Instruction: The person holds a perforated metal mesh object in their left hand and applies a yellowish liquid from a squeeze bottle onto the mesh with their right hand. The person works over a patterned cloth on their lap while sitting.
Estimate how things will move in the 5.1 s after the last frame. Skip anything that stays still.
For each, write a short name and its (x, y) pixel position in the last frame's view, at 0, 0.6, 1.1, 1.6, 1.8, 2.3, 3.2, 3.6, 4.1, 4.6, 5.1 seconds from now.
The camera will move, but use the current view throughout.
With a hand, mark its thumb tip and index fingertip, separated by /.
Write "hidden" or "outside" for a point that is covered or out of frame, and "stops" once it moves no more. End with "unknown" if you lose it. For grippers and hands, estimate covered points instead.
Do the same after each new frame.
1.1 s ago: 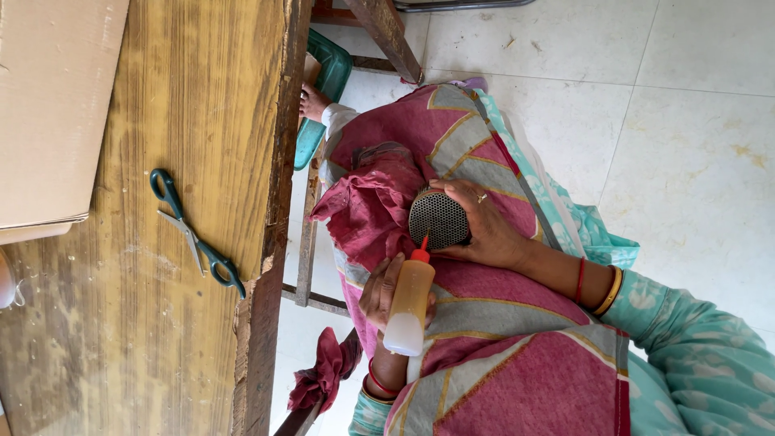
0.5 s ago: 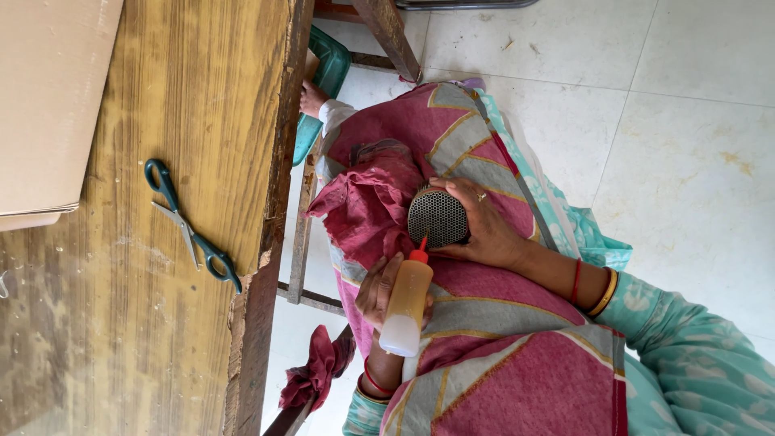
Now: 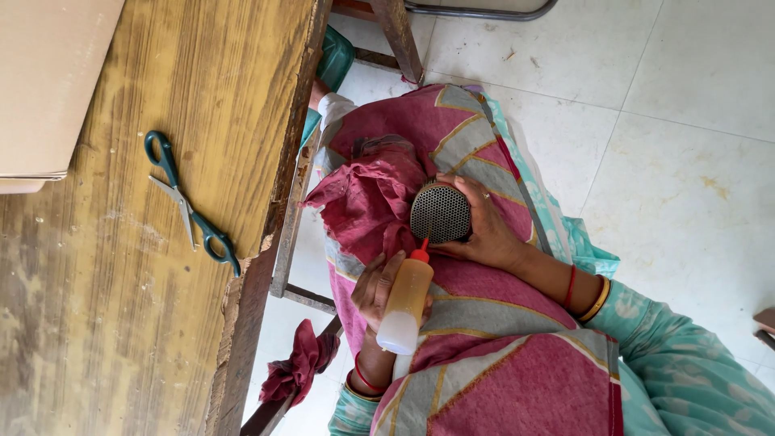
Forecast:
squeeze bottle with red nozzle: (406, 302) (405, 301) (406, 303) (407, 307) (407, 304) (408, 306) (415, 301) (413, 301) (420, 297) stops
left hand: (431, 291)/(404, 261) (429, 289)/(402, 262) (432, 291)/(402, 263) (432, 295)/(402, 266) (433, 293)/(402, 264) (434, 294)/(401, 263) (442, 288)/(407, 256) (438, 287)/(407, 258) (447, 283)/(412, 249) (450, 285)/(416, 251) (449, 287)/(418, 254)

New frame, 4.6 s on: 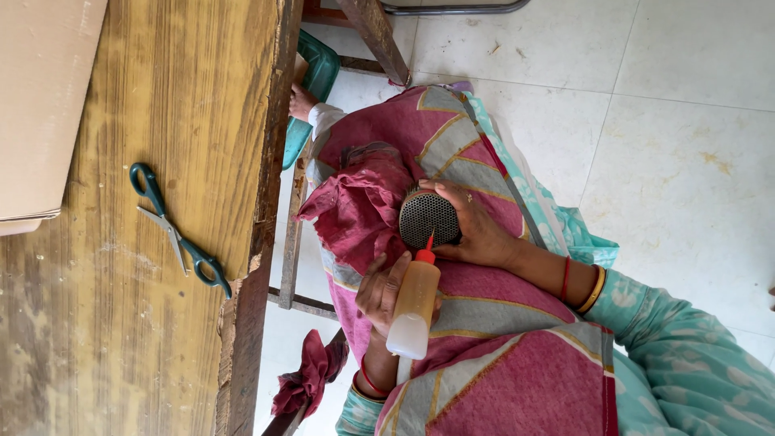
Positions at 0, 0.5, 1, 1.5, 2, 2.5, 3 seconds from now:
squeeze bottle with red nozzle: (414, 305) (412, 308) (415, 300) (423, 301) (419, 302) (353, 266) (376, 289)
left hand: (441, 291)/(405, 259) (439, 293)/(407, 262) (440, 284)/(403, 255) (449, 286)/(412, 251) (448, 287)/(414, 253) (353, 269)/(368, 235) (400, 279)/(367, 247)
right hand: (430, 254)/(437, 188) (429, 255)/(437, 187) (429, 255)/(435, 188) (428, 254)/(434, 191) (429, 254)/(434, 182) (427, 257)/(422, 186) (424, 260)/(420, 195)

